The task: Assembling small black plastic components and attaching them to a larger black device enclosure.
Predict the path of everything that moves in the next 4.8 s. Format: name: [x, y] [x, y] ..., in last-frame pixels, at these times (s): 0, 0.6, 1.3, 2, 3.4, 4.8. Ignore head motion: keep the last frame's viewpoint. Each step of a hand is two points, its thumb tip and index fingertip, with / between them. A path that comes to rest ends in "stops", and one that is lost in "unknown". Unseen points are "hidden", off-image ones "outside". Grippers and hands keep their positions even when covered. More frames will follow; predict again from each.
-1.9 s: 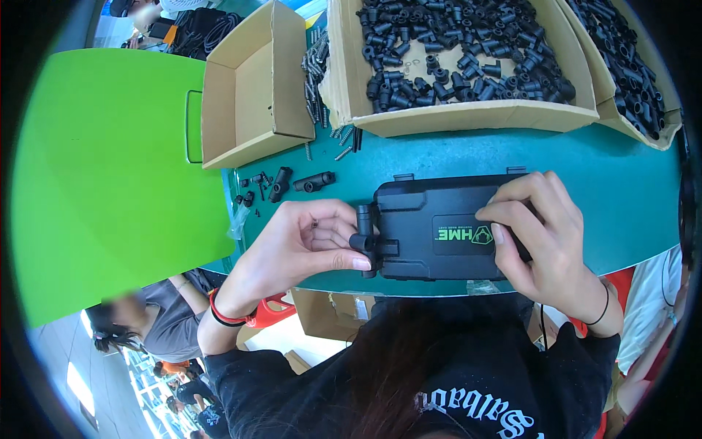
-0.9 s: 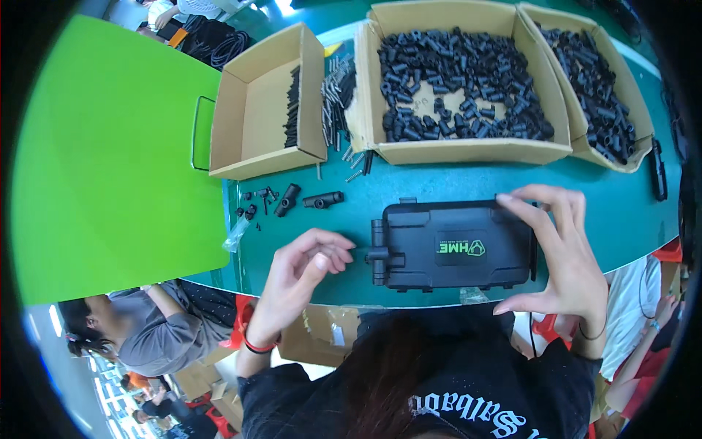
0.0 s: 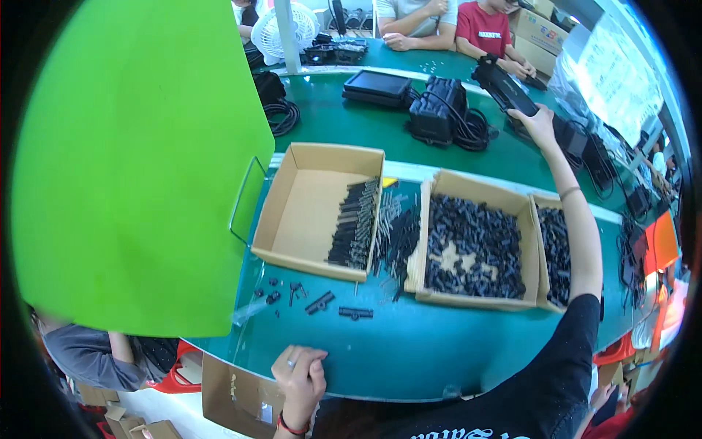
black HME device enclosure: [505, 89] [471, 90] [470, 73] [470, 73] hidden hidden
left hand: [318, 354]/[321, 356] [301, 353]/[310, 368] [301, 348]/[309, 363] [332, 348]/[317, 357] [487, 261]/[476, 257] [498, 290]/[494, 289]
right hand: [509, 112]/[538, 105] [471, 105]/[495, 98] [482, 94]/[482, 85] outside/[299, 435] [345, 363]/[331, 352] [358, 362]/[368, 358]

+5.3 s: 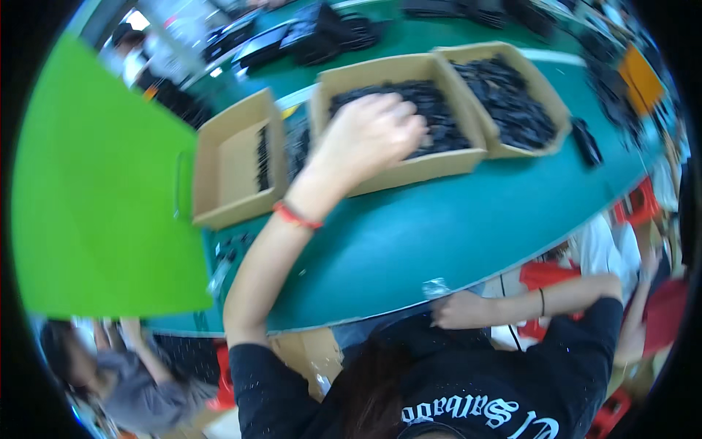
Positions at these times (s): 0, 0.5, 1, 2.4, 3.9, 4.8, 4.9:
black T-shaped plastic hinge piece: hidden hidden hidden hidden [372, 96] [361, 84] [365, 81]
left hand: [408, 135]/[400, 131] [418, 130]/[404, 130] [411, 131]/[408, 132] [400, 131]/[390, 132] [363, 111]/[361, 95] [358, 92]/[365, 76] [362, 91]/[367, 72]
right hand: [445, 320]/[445, 316] [378, 314]/[352, 301] [286, 264]/[281, 255] [448, 332]/[447, 326] [381, 101]/[369, 93] [404, 134]/[401, 123] [401, 100]/[400, 89]

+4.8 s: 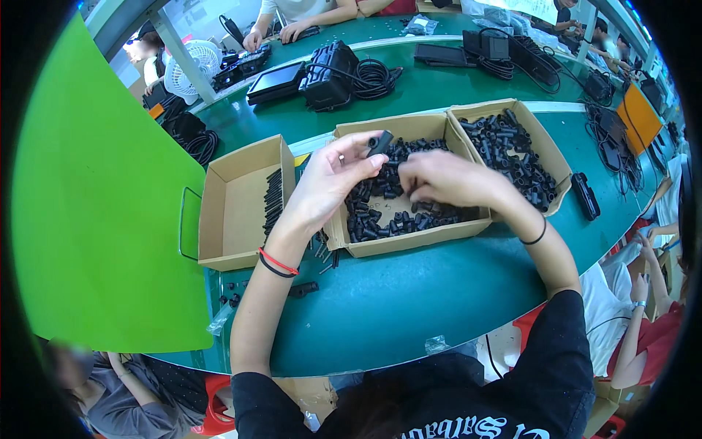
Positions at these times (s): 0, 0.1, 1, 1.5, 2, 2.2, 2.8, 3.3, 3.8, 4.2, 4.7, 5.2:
black T-shaped plastic hinge piece: [380, 145] [384, 142] [385, 157] [375, 156] [361, 159] [376, 157] [391, 137] [401, 133] [385, 143] stops
left hand: [377, 155]/[383, 136] [382, 154]/[386, 133] [364, 153]/[386, 147] [344, 149]/[367, 148] [346, 151]/[362, 149] [349, 153]/[364, 151] [363, 177]/[363, 168] [378, 193]/[380, 187] [364, 149]/[367, 146] [358, 149]/[360, 140] stops
right hand: [416, 196]/[413, 184] [417, 164]/[417, 152] [408, 157]/[406, 139] [406, 164]/[400, 145] [406, 160]/[394, 137] [405, 166]/[390, 143] [402, 153]/[405, 133] [413, 148]/[417, 127] [409, 157]/[414, 137] [413, 151]/[415, 130] [405, 154]/[407, 135] [406, 153]/[407, 131]

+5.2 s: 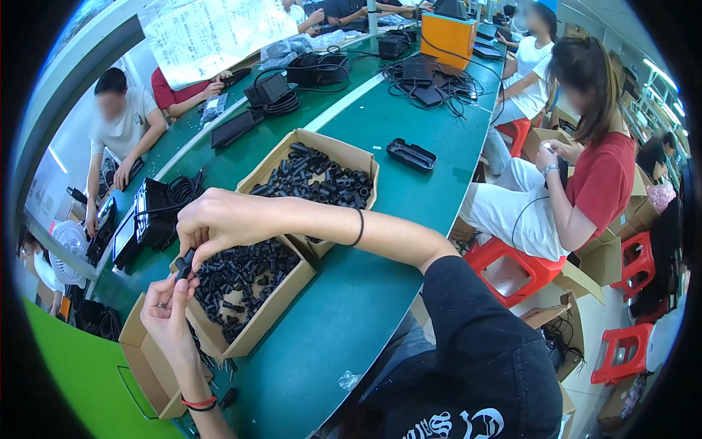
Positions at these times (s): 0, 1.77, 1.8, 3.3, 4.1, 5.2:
black T-shaped plastic hinge piece: [185, 264] [199, 343] [199, 343] hidden hidden [225, 336]
left hand: [179, 278]/[179, 273] [214, 333]/[172, 323] [215, 333]/[173, 323] [222, 327]/[177, 318] [225, 328]/[180, 321] [250, 349]/[214, 327]
right hand: [200, 268]/[193, 250] [292, 364]/[284, 367] [290, 362]/[282, 364] [281, 346]/[275, 346] [286, 348]/[280, 349] [292, 368]/[281, 367]

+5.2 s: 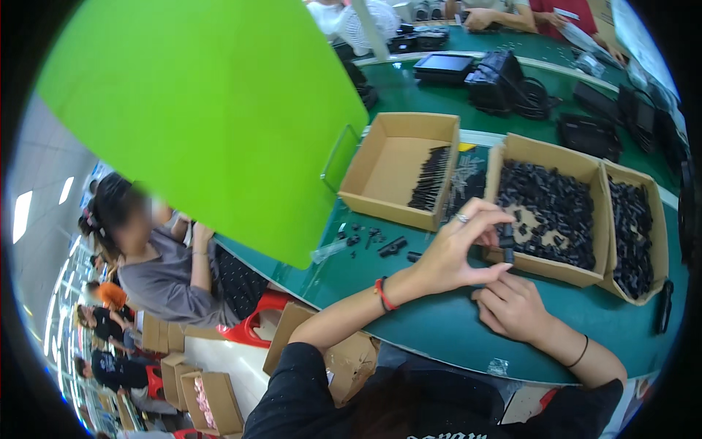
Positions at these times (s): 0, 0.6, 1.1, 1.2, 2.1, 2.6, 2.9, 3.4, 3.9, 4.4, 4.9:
black T-shaped plastic hinge piece: [506, 236] [520, 222] [536, 207] [537, 207] [519, 212] [457, 283] [455, 294] [459, 292] stops
black HME device enclosure: [589, 136] [589, 136] [578, 132] [577, 130] [556, 325] [508, 321] stops
left hand: [503, 265]/[512, 221] [518, 243]/[524, 200] [536, 229]/[538, 192] [536, 229]/[537, 192] [518, 236]/[519, 193] [442, 307]/[463, 260] [436, 315]/[464, 273] [442, 310]/[470, 272] [454, 303]/[472, 273] [453, 302]/[474, 284] [456, 300]/[477, 278]
right hand: [484, 305]/[483, 296] [473, 324]/[472, 312] [580, 148]/[575, 134] [577, 142]/[573, 129] [568, 357]/[569, 344] [535, 375]/[523, 379] [547, 335]/[535, 339] stops

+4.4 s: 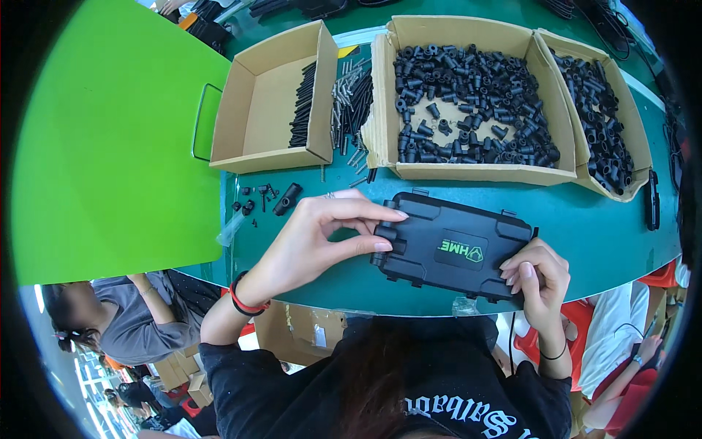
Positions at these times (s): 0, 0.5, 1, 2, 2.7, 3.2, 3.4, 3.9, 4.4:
black T-shaped plastic hinge piece: [385, 233] [381, 231] [386, 230] outside outside hidden hidden hidden hidden
black HME device enclosure: [458, 247] [457, 247] [458, 248] outside outside outside stops
left hand: [378, 247]/[397, 216] [380, 245]/[398, 208] [385, 243]/[400, 197] [302, 283]/[300, 270] [332, 304]/[322, 283] [310, 283]/[315, 274] [306, 276]/[312, 265] [394, 266]/[402, 253] [388, 261]/[397, 246]

